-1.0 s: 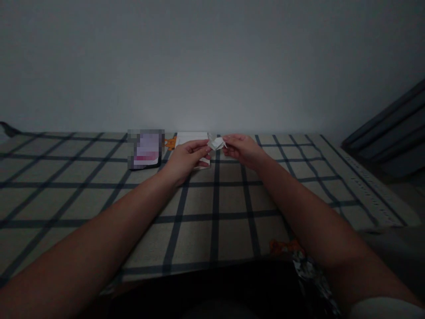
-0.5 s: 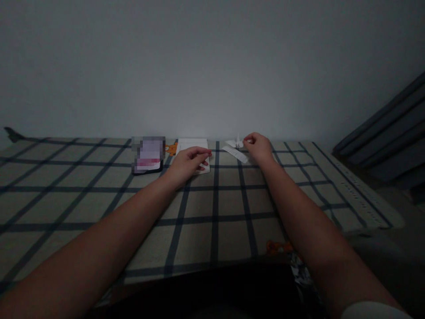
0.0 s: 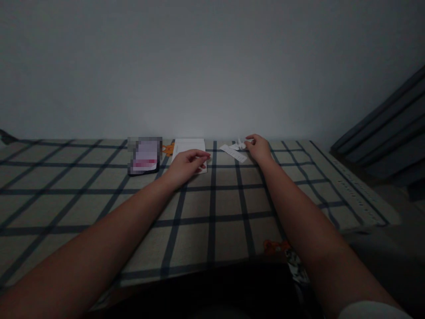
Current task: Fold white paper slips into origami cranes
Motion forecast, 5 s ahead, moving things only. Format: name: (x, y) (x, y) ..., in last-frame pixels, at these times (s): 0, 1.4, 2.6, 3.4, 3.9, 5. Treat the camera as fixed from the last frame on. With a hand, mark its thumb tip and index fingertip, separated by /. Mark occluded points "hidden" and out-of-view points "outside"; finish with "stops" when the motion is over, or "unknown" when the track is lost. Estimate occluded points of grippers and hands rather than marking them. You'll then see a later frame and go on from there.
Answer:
narrow white paper strip: (234, 153) (225, 149) stops
white printed paper sheet: (189, 156) (189, 156) (193, 158) (199, 168) stops
left hand: (210, 158)/(210, 157) (211, 169)/(210, 159) (206, 156)/(197, 160) (197, 154)/(194, 143) (195, 161)/(192, 154) (199, 160)/(189, 147)
right hand: (246, 143)/(246, 140) (219, 160)/(216, 158) (211, 163)/(209, 165) (210, 159)/(207, 160) (213, 153)/(212, 156) (216, 148)/(219, 154)

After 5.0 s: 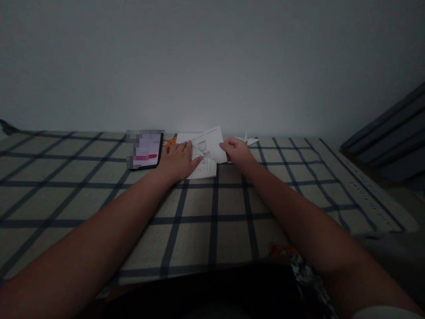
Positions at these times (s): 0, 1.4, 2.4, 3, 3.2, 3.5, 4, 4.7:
white printed paper slip: (209, 146) (210, 148) (211, 147) (217, 143) (222, 138) (214, 140) (216, 140) (232, 132)
right hand: (219, 144)/(223, 150) (220, 144)/(223, 152) (222, 143)/(223, 151) (229, 139)/(231, 149) (233, 135)/(236, 147) (224, 140)/(226, 150) (223, 140)/(225, 150) (238, 130)/(239, 142)

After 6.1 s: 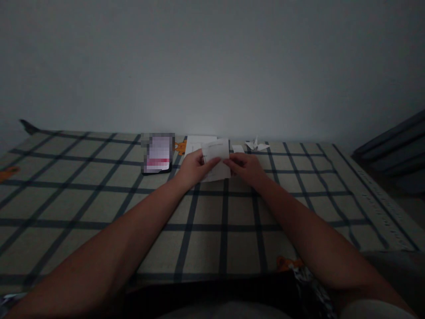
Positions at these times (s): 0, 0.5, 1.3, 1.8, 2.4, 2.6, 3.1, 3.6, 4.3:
right hand: (224, 162)/(223, 164) (225, 159)/(229, 153) (226, 159)/(227, 163) (226, 160)/(226, 163) stops

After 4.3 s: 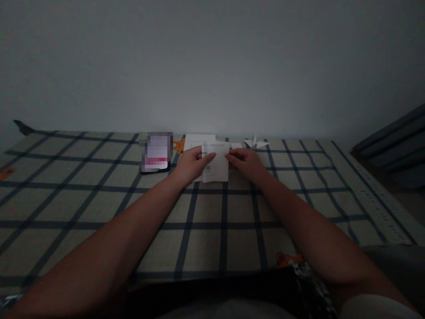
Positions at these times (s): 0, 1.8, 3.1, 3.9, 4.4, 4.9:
white printed paper slip: (215, 161) (218, 161) (220, 154) (220, 153) (215, 148) (209, 145)

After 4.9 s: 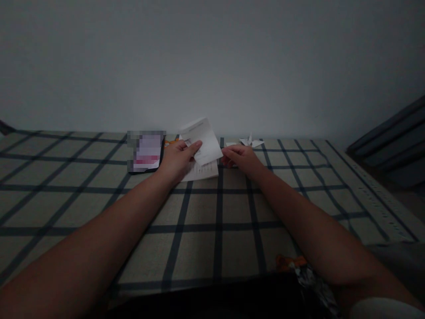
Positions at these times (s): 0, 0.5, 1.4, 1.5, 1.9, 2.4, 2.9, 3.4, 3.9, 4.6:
white printed paper slip: (202, 142) (203, 143) (213, 163) (214, 163) (214, 163) (216, 161) (212, 155) (212, 154) (214, 153) (214, 146)
left hand: (204, 143)/(202, 144) (202, 141)/(201, 143) (210, 151)/(208, 155) (208, 148)/(206, 153) (205, 145)/(201, 154) (210, 150)/(207, 154) (206, 148)/(200, 155) (207, 150)/(199, 159) (209, 150)/(205, 158) (207, 150)/(205, 154)

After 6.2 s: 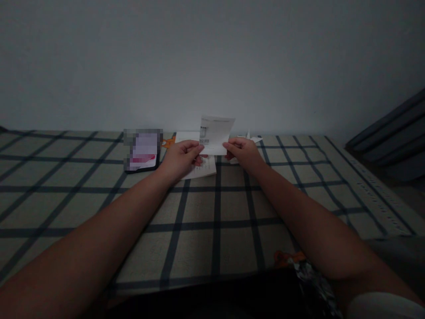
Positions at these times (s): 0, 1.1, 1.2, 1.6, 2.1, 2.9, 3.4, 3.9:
white printed paper slip: (216, 136) (212, 136) (210, 136) (210, 140) (208, 143) (207, 144) (206, 143) (206, 149)
left hand: (206, 148)/(205, 151) (199, 142)/(201, 150) (200, 143)/(203, 148) (200, 146)/(203, 147) (199, 143)/(201, 145) (198, 142)/(198, 146) (195, 141)/(196, 141) (194, 142)/(197, 135)
right hand: (223, 143)/(225, 150) (221, 146)/(223, 151) (220, 147)/(222, 152) (220, 148)/(222, 152) (219, 150)/(221, 155) (218, 151)/(221, 156) (218, 152)/(221, 157) (217, 155)/(219, 160)

